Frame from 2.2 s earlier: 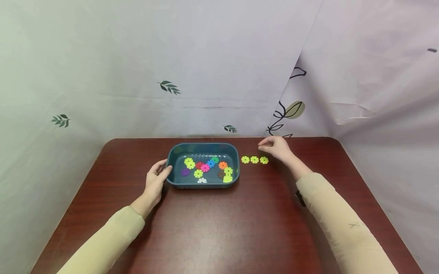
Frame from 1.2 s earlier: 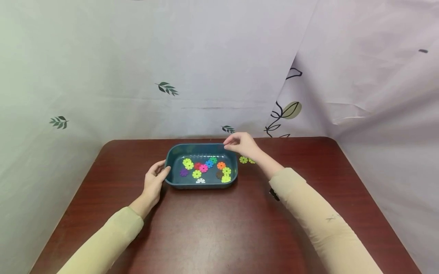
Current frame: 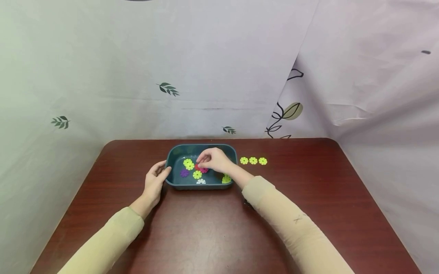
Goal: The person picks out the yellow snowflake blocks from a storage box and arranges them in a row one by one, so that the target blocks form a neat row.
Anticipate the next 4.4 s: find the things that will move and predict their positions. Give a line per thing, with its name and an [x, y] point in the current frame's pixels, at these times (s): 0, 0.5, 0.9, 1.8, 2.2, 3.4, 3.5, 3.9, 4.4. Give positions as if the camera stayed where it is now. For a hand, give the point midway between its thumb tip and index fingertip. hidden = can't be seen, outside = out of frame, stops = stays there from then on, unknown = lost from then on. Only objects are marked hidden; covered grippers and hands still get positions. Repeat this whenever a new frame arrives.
yellow snowflake block: [198, 175] [198, 175] [198, 175] [196, 176] [197, 175] [201, 165] [202, 163] [210, 152] [222, 142]
right hand: [193, 166] [192, 170] [192, 175] [190, 178] [191, 178] [196, 164] [197, 162] [206, 150] [218, 139]

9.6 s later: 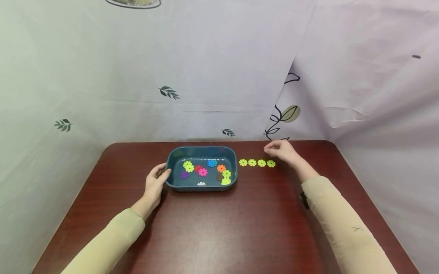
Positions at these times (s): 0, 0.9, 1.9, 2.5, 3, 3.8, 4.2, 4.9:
right hand: [264, 151] [238, 151] [217, 167] [217, 180] [219, 184] [218, 186] [218, 186] [215, 185]

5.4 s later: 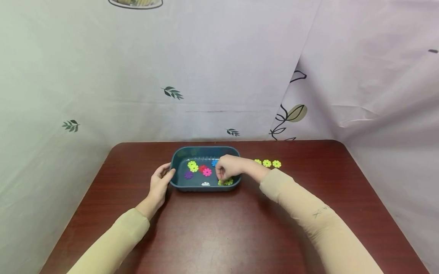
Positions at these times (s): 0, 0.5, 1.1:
yellow snowflake block: [222, 183] [219, 177] [227, 165]
right hand: [217, 184] [215, 177] [225, 165]

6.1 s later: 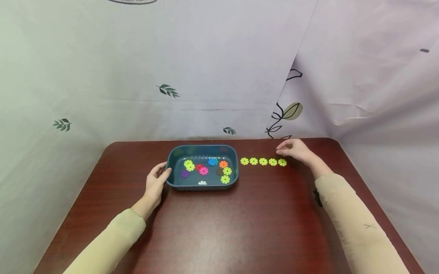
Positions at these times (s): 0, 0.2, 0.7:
right hand: [276, 152] [270, 151] [252, 152]

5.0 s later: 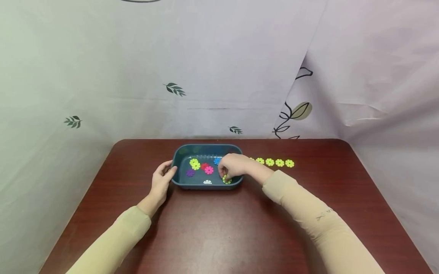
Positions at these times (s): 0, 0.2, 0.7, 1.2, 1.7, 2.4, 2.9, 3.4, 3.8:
yellow snowflake block: [226, 179] [226, 179] [221, 176] [224, 165] [233, 154] [251, 149] [265, 147] [276, 149] [287, 150]
right hand: [220, 182] [219, 180] [217, 176] [221, 164] [232, 151] [252, 146] [266, 145] [278, 146] [288, 148]

